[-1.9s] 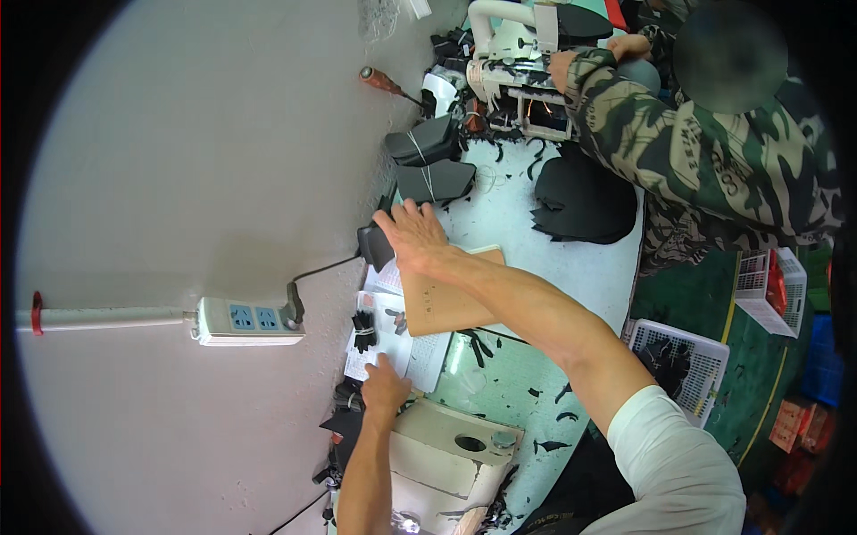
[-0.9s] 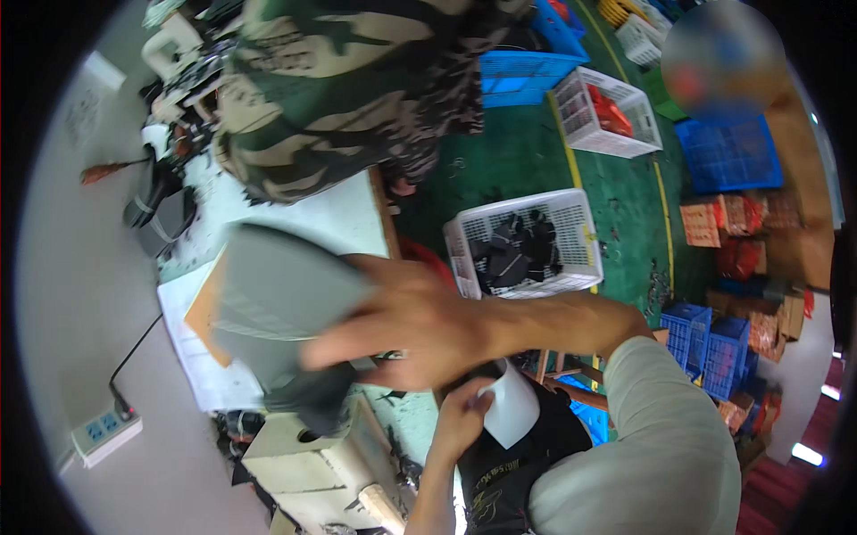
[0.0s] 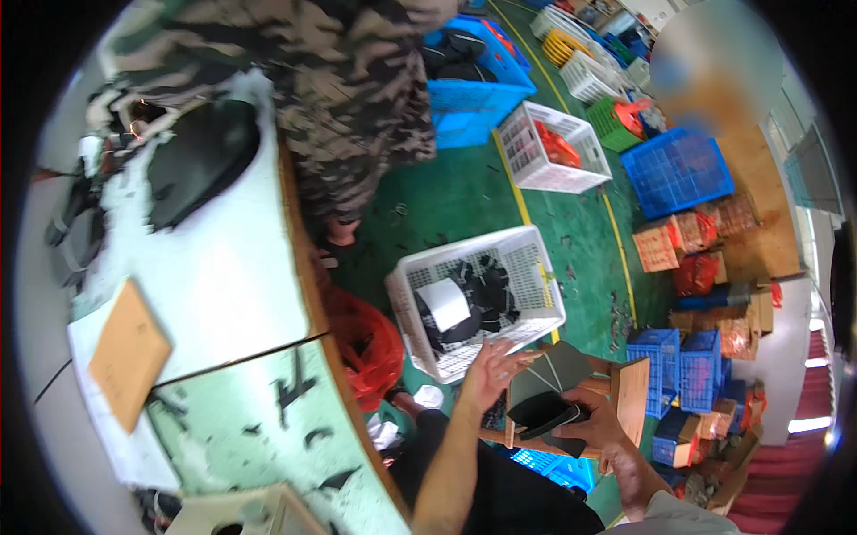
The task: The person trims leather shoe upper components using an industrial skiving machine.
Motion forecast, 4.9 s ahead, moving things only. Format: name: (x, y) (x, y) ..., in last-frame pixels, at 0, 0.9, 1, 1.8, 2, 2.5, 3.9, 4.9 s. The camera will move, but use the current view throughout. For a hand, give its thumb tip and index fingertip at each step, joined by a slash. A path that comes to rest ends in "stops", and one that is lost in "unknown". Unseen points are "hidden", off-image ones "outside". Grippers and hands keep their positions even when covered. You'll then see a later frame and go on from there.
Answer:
stack of black leather shoe uppers: (549, 397) (133, 431) (121, 407) (88, 272) (82, 307) outside outside outside
thick banded bundle of dark leather pieces: (67, 214) (67, 214) (67, 214) (82, 220) (66, 217) outside outside outside
flat banded bundle of grey leather pieces: (83, 243) (83, 243) (83, 243) (83, 243) (83, 243) outside outside outside
left hand: (484, 341)/(506, 339) (135, 458)/(131, 432) (117, 427)/(116, 403) (81, 272)/(84, 273) (81, 315)/(81, 316) outside outside outside
right hand: (554, 434)/(559, 397) (80, 257)/(70, 210) (82, 236)/(72, 191) (80, 248)/(89, 201) (60, 272)/(74, 198) unknown

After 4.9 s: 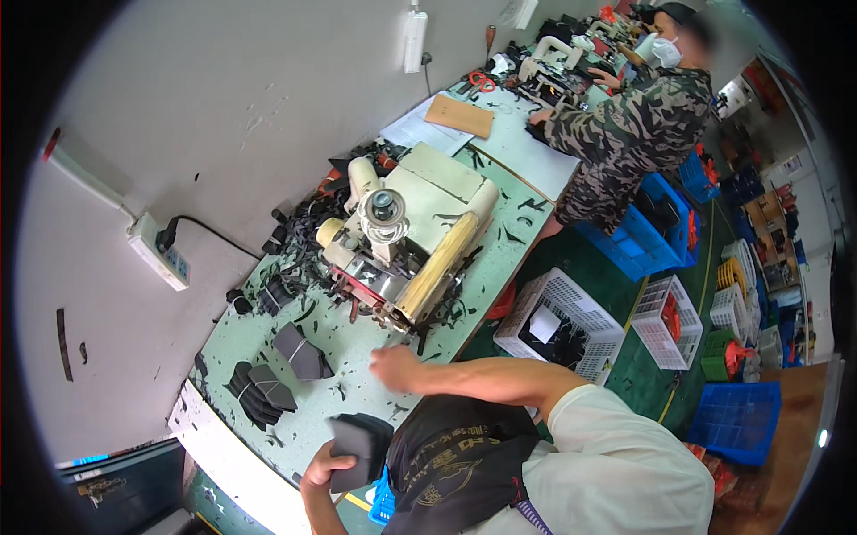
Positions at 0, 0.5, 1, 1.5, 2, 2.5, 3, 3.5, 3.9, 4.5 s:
stack of black leather shoe uppers: (359, 449) (352, 417) (354, 421) (353, 422) (354, 423) (349, 434) (332, 458) (342, 442) (341, 435) (339, 457)
left hand: (349, 460)/(356, 441) (351, 427)/(350, 414) (366, 425)/(359, 421) (365, 420)/(357, 417) (358, 429)/(353, 425) (359, 436)/(350, 427) (344, 459)/(335, 458) (349, 443)/(342, 435) (348, 439)/(338, 431) (340, 456)/(338, 449)
right hand: (385, 377)/(384, 372) (351, 424)/(365, 398) (354, 420)/(366, 401) (357, 412)/(361, 407) (364, 407)/(367, 401) (342, 432)/(356, 409) (333, 445)/(336, 415) (346, 429)/(356, 427) (355, 400)/(363, 371) (337, 434)/(344, 411)

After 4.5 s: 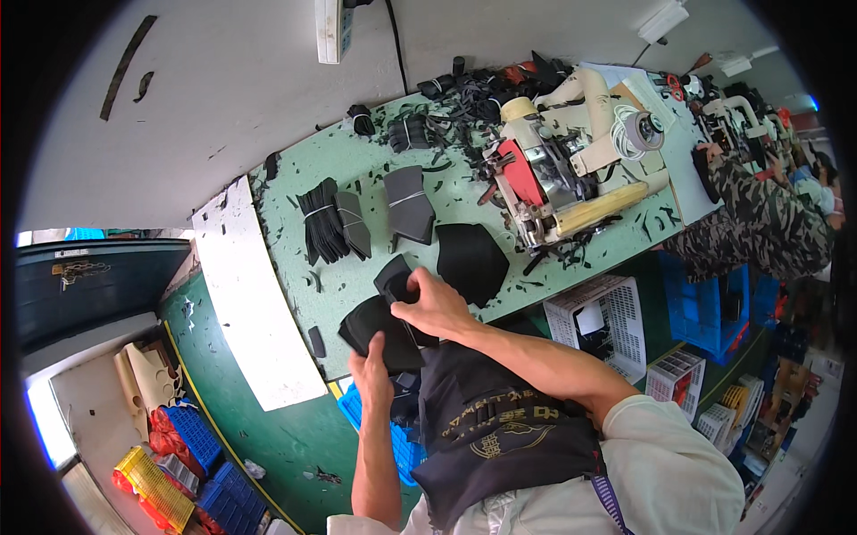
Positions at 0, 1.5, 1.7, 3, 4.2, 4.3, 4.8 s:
stack of black leather shoe uppers: (379, 334) (417, 323) (415, 322) (488, 284) (634, 219) (633, 258) (575, 277)
left hand: (382, 334)/(380, 325) (408, 326)/(414, 315) (409, 322)/(415, 313) (418, 283)/(393, 249) (625, 234)/(615, 182) (621, 270)/(613, 227) (559, 251)/(548, 240)
right hand: (395, 308)/(413, 288) (412, 320)/(426, 310) (423, 309)/(431, 308) (512, 308)/(502, 281) (650, 238)/(640, 201) (652, 270)/(634, 234) (594, 277)/(579, 255)

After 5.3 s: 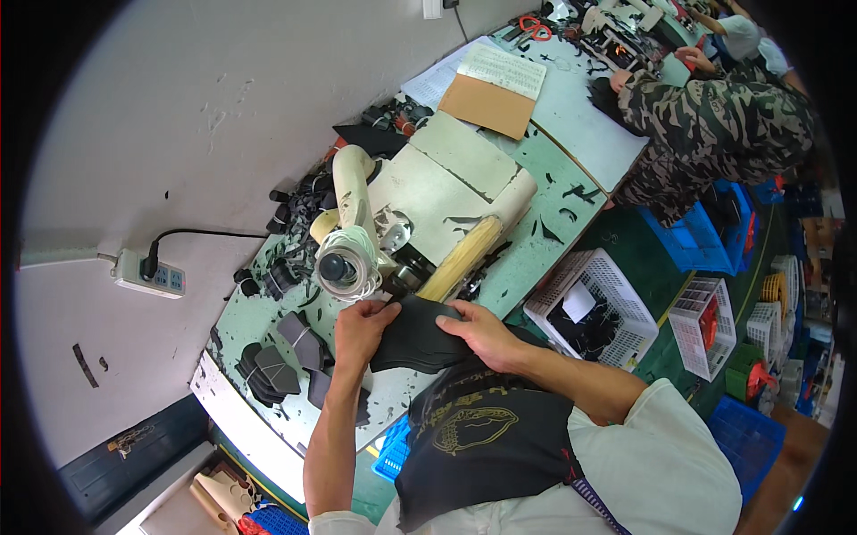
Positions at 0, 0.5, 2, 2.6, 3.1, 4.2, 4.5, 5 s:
stack of black leather shoe uppers: (419, 336) (420, 321) (433, 314) (434, 313) (439, 306) (448, 295) (432, 331) (424, 388)
left hand: (397, 305)/(389, 310) (393, 304)/(388, 305) (403, 299)/(391, 300) (394, 309)/(390, 306) (397, 306)/(389, 301) (400, 308)/(395, 302) (436, 358)/(416, 329) (400, 386)/(396, 361)
right hand: (441, 317)/(435, 316) (446, 317)/(438, 304) (457, 316)/(451, 299) (457, 313)/(451, 294) (462, 309)/(456, 291) (469, 305)/(463, 284) (454, 349)/(456, 302) (451, 391)/(438, 367)

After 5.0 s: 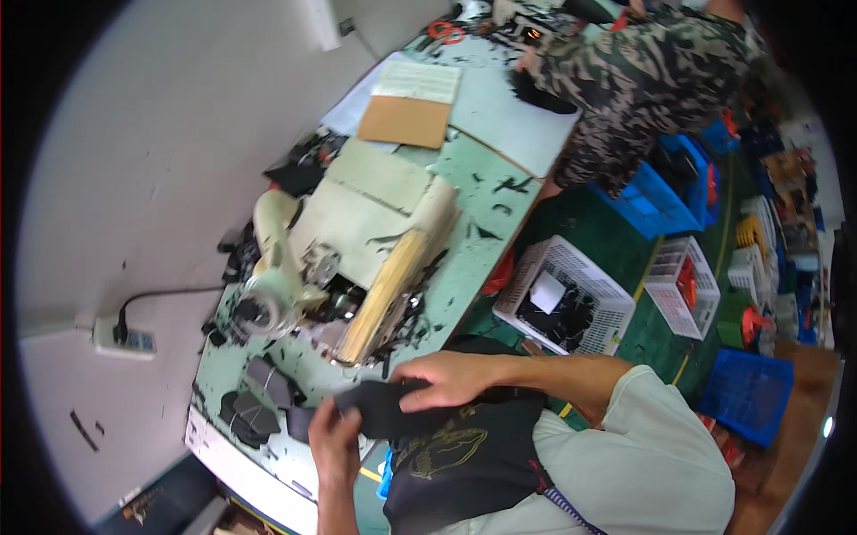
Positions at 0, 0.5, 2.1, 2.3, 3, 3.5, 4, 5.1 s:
stack of black leather shoe uppers: (382, 408) (361, 365) (377, 335) (378, 343) (382, 344) (380, 334) (381, 330) (412, 411)
left hand: (357, 409)/(352, 386) (340, 329)/(336, 329) (338, 336)/(333, 327) (339, 335)/(332, 324) (339, 335)/(333, 331) (339, 330)/(336, 325) (336, 334)/(336, 327) (404, 412)/(397, 378)
right hand: (405, 407)/(393, 385) (365, 354)/(354, 358) (388, 343)/(388, 326) (388, 352)/(387, 333) (392, 355)/(389, 340) (393, 350)/(386, 328) (400, 347)/(393, 325) (418, 408)/(398, 388)

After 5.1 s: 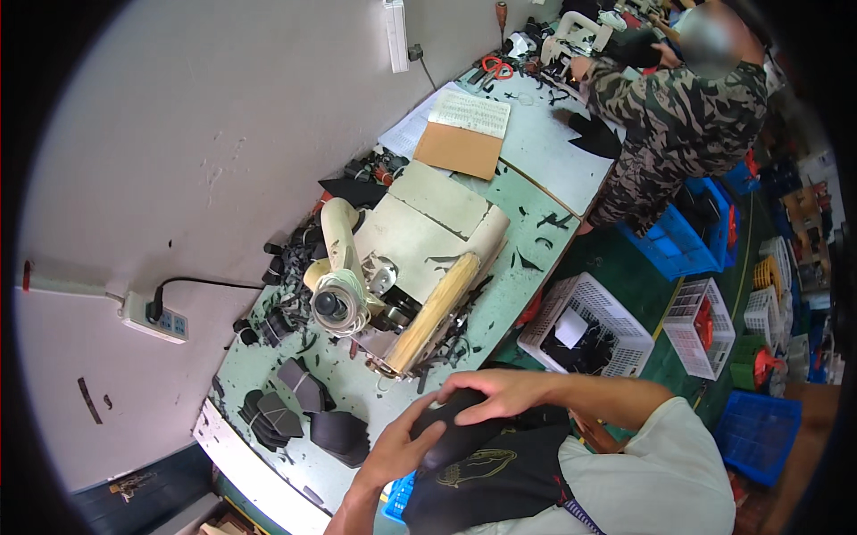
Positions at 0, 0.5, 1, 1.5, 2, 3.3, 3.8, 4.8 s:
stack of black leather shoe uppers: (453, 425) (415, 387) (381, 378) (386, 378) (400, 367) (399, 365) (394, 369) (408, 354)
left hand: (445, 425)/(439, 393) (409, 382)/(404, 360) (376, 353)/(382, 348) (382, 360)/(383, 351) (389, 356)/(387, 339) (392, 361)/(384, 339) (387, 364)/(378, 347) (390, 345)/(379, 328)
right hand: (461, 421)/(441, 402) (417, 367)/(417, 350) (440, 313)/(425, 295) (459, 312)/(438, 307) (440, 311)/(415, 306) (446, 309)/(425, 308) (460, 304)/(437, 306) (452, 303)/(425, 311)

